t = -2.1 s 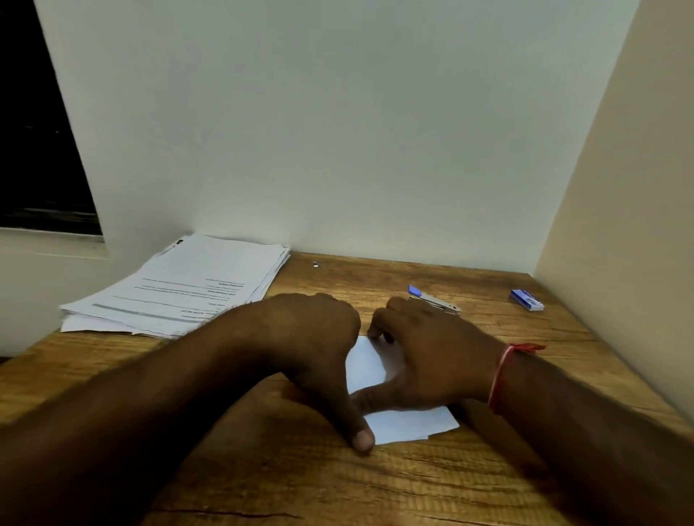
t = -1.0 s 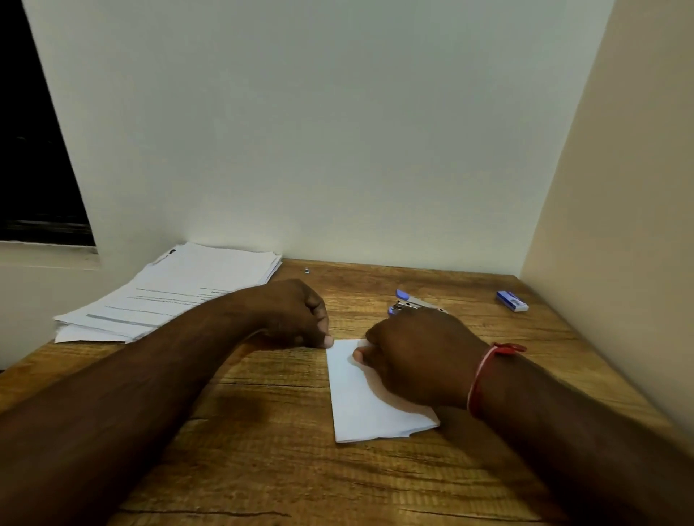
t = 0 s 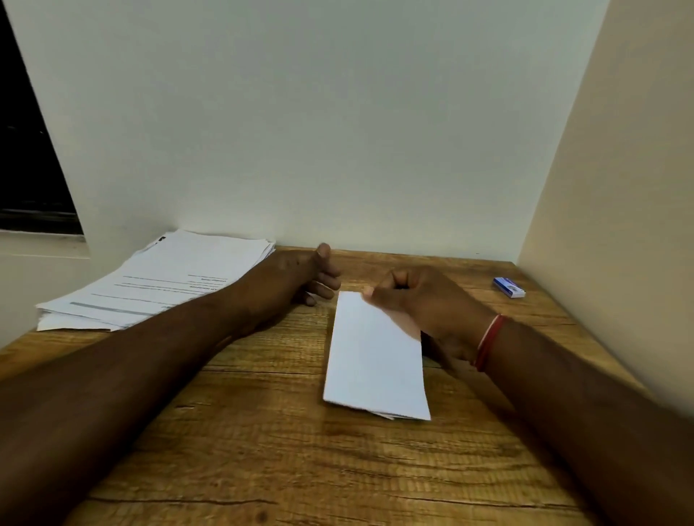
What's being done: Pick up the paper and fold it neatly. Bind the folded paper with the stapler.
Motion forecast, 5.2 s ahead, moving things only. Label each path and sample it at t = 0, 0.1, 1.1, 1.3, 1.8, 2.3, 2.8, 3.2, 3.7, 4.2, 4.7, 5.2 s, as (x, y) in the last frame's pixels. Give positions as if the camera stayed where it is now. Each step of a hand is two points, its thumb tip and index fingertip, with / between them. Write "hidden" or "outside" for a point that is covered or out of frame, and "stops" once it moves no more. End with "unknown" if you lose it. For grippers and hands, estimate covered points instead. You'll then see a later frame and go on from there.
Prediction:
folded white paper: (376, 354) (364, 339) (360, 252) (363, 254) (352, 257) (358, 221) (352, 240) (347, 257) (328, 242) (319, 240) (324, 236) (325, 235)
small blue and metal stapler: (395, 285) (395, 285) (395, 285) (395, 285) (395, 285) (395, 285) (400, 287) (404, 288) (407, 289) (411, 276) (400, 271) (399, 275)
left hand: (328, 248)/(337, 278) (323, 233)/(339, 273) (268, 200)/(317, 238) (315, 231)/(328, 250) (320, 260)/(314, 246) (334, 254)/(337, 247) (296, 217)/(338, 240) (339, 266)/(336, 252) (320, 249)/(318, 240) (312, 244)/(310, 241) (317, 239)/(313, 230) (318, 236)/(313, 228)
right hand: (366, 292)/(378, 307) (375, 275)/(385, 294) (441, 227)/(398, 244) (436, 228)/(397, 244) (392, 266)/(405, 241) (391, 265)/(381, 251) (400, 260)/(402, 247) (409, 245)/(405, 239) (390, 299)/(404, 287) (405, 248)/(386, 271) (403, 247)/(377, 265) (378, 275)/(388, 270)

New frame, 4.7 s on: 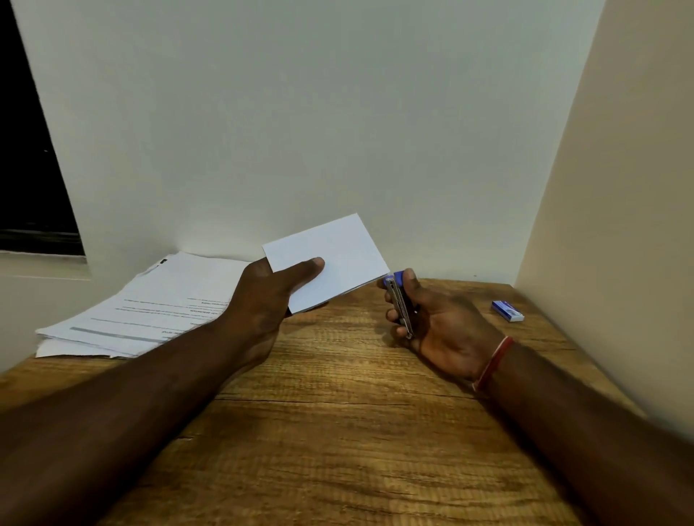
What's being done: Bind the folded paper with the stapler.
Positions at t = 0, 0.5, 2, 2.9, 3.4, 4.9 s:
folded white paper: (326, 261) (327, 261) (341, 304) (350, 323) (341, 311) (343, 294)
small blue and metal stapler: (402, 302) (405, 304) (405, 299) (393, 308) (384, 312) (391, 301)
left hand: (319, 265)/(315, 255) (320, 263)/(315, 254) (333, 292)/(331, 283) (355, 296)/(351, 273) (338, 267)/(330, 279) (329, 270)/(318, 284)
right hand: (404, 273)/(378, 290) (379, 301)/(389, 296) (404, 277)/(387, 294) (386, 304)/(383, 300) (382, 313)/(374, 301) (385, 301)/(382, 287)

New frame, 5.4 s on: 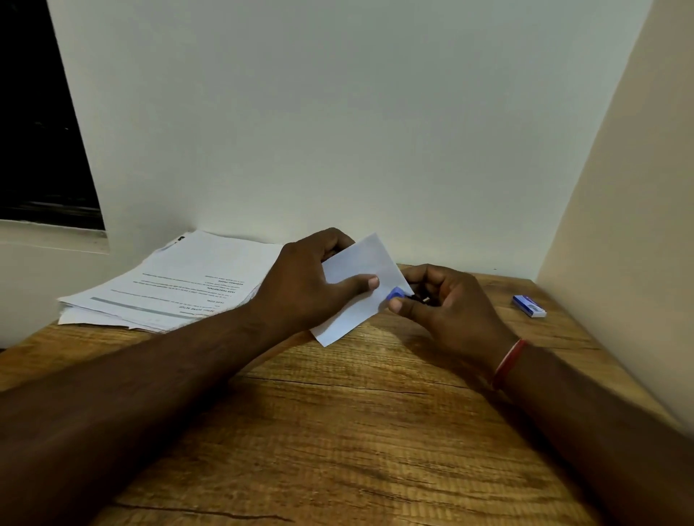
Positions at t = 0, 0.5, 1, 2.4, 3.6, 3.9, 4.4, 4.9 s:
small blue and metal stapler: (410, 296) (412, 290) (410, 293) (416, 286) (417, 284) (417, 284) (422, 280) (412, 277)
left hand: (373, 281)/(352, 260) (364, 249)/(356, 271) (361, 263)/(372, 264) (360, 254)/(351, 250) (353, 249)/(346, 245) (354, 250)/(348, 246) (361, 254)/(355, 254) (355, 250)/(346, 250)
right hand: (394, 303)/(393, 283) (391, 296)/(393, 274) (387, 302)/(391, 274) (393, 291)/(400, 268) (394, 288)/(401, 262) (393, 287)/(402, 262) (399, 285)/(407, 267) (405, 278)/(403, 264)

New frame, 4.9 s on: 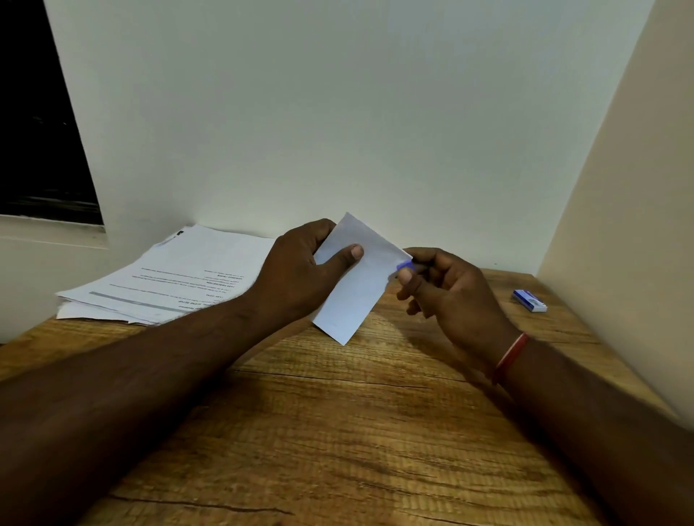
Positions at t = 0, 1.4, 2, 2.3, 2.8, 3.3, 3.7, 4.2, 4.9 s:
folded white paper: (357, 275) (360, 243) (361, 283) (377, 284) (380, 276) (394, 267) (384, 256) (382, 256) (363, 222)
small blue and metal stapler: (413, 271) (446, 287) (450, 275) (442, 277) (468, 263) (480, 263) (464, 270) (470, 268) (401, 301)
left hand: (356, 244)/(346, 245) (362, 251)/(348, 230) (366, 256)/(344, 221) (381, 273)/(374, 260) (358, 257)/(353, 249) (374, 282)/(366, 266) (361, 269)/(356, 257) (360, 271)/(356, 267) (350, 245)/(343, 231)
right hand: (406, 273)/(403, 258) (413, 265)/(414, 275) (411, 272)/(420, 277) (405, 273)/(407, 269) (433, 254)/(442, 261) (445, 249)/(446, 255) (423, 265)/(429, 264) (437, 248)/(435, 259) (383, 292)/(379, 280)

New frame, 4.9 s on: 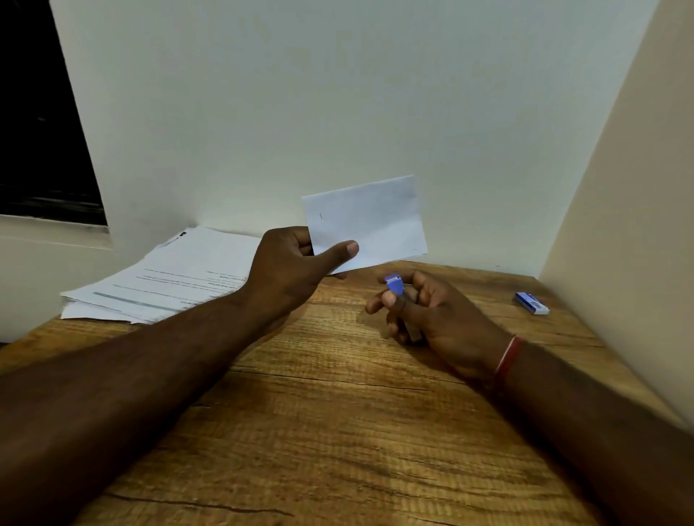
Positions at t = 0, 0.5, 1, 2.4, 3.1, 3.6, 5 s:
folded white paper: (365, 223) (377, 220) (377, 219) (378, 268) (369, 259) (374, 259) (372, 277)
small blue and metal stapler: (402, 303) (392, 299) (402, 292) (413, 276) (410, 281) (408, 282) (454, 272)
left hand: (351, 247)/(345, 233) (359, 245)/(354, 235) (360, 243)/(351, 235) (361, 248)/(356, 263) (348, 234)/(349, 249) (351, 237)/(351, 248) (367, 259)/(360, 263)
right hand: (385, 294)/(381, 282) (378, 295)/(369, 278) (396, 283)/(383, 276) (412, 272)/(405, 272) (406, 287)/(403, 280) (404, 285)/(401, 279) (407, 282)/(416, 287)

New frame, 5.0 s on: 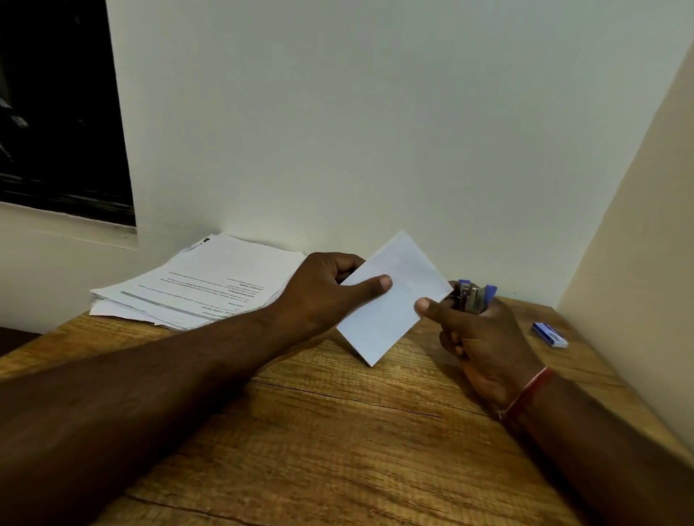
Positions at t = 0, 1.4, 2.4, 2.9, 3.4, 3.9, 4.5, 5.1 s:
folded white paper: (389, 297) (412, 278) (417, 285) (410, 293) (399, 276) (400, 267) (396, 267) (395, 263)
small blue and metal stapler: (472, 298) (426, 325) (414, 311) (407, 321) (407, 320) (414, 311) (420, 312) (413, 305)
left hand: (386, 279)/(378, 282) (381, 277)/(374, 285) (391, 292)/(386, 286) (392, 286)/(390, 287) (380, 264)/(378, 271) (388, 283)/(378, 267) (386, 283)/(377, 262) (404, 305)/(382, 276)
right hand: (424, 305)/(432, 310) (419, 306)/(406, 299) (409, 314)/(404, 289) (403, 322)/(403, 286) (402, 325)/(397, 309) (409, 316)/(405, 308) (421, 309)/(406, 307) (417, 306)/(411, 303)

